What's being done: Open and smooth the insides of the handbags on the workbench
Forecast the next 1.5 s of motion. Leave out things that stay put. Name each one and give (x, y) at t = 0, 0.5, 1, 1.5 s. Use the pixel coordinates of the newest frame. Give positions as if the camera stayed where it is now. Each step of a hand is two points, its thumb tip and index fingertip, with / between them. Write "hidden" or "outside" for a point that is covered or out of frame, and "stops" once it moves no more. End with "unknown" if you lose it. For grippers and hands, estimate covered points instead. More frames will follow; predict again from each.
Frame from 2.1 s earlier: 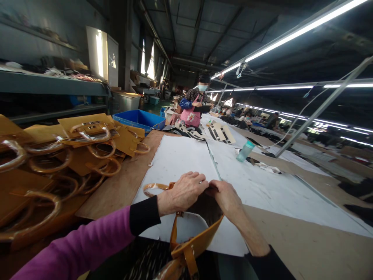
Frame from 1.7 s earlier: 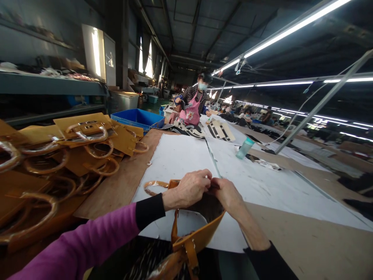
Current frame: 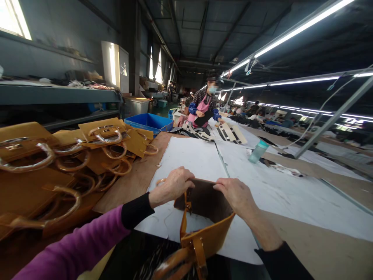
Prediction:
right hand: (216, 185)/(216, 191) (207, 182)/(208, 190) (207, 183)/(210, 191) (220, 190)/(226, 201)

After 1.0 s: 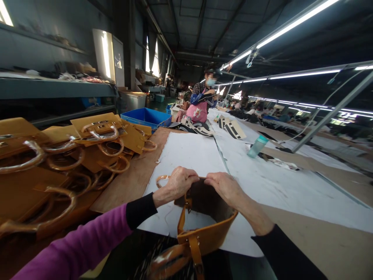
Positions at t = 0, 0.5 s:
right hand: (209, 180)/(211, 189) (223, 187)/(228, 198)

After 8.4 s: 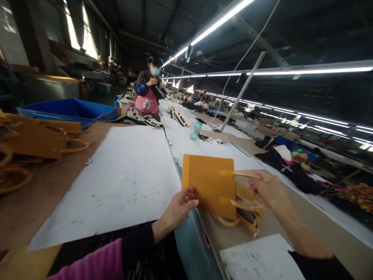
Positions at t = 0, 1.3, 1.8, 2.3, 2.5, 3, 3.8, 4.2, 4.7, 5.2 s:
mustard yellow handbag: (210, 185) (136, 182) (127, 177) (130, 178) (132, 180) (123, 185) (125, 182) (128, 183) (129, 184) (127, 181)
left hand: (199, 200)/(197, 192) (108, 211)/(115, 199) (86, 208)/(91, 212) (76, 219)/(86, 209) (71, 207)/(82, 191) (137, 161)/(145, 162) (135, 165)/(145, 159) (137, 170)/(135, 169) (138, 173)/(148, 171) (136, 172)/(147, 171)

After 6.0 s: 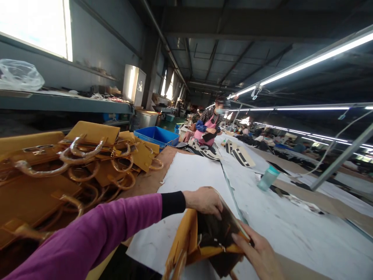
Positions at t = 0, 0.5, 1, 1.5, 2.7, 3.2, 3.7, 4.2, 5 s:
mustard yellow handbag: (205, 237) (213, 237) (211, 235) (212, 233) (210, 232) (208, 230) (208, 230) (209, 229) (212, 232)
left hand: (220, 222)/(218, 220) (218, 205)/(215, 206) (219, 203)/(216, 202) (220, 203)/(216, 203) (216, 199)/(215, 199) (208, 197)/(213, 198) (213, 197)/(214, 198) stops
right hand: (232, 233)/(228, 219) (241, 237)/(233, 224) (236, 235)/(238, 231) (242, 224)/(240, 226) (227, 202)/(226, 208) (223, 199)/(223, 205) (217, 194)/(214, 198) (232, 213)/(231, 222) (242, 227)/(237, 233)

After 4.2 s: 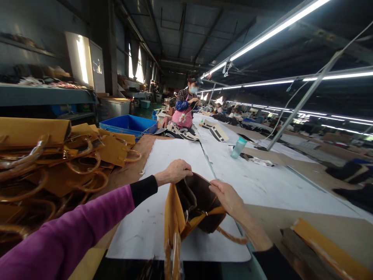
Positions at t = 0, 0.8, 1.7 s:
mustard yellow handbag: (190, 206) (193, 208) (189, 214)
left hand: (191, 174)/(190, 177) (190, 174)/(191, 176) (186, 169)/(183, 164)
right hand: (210, 186)/(210, 194) (218, 195)/(215, 201) (197, 177)/(191, 179)

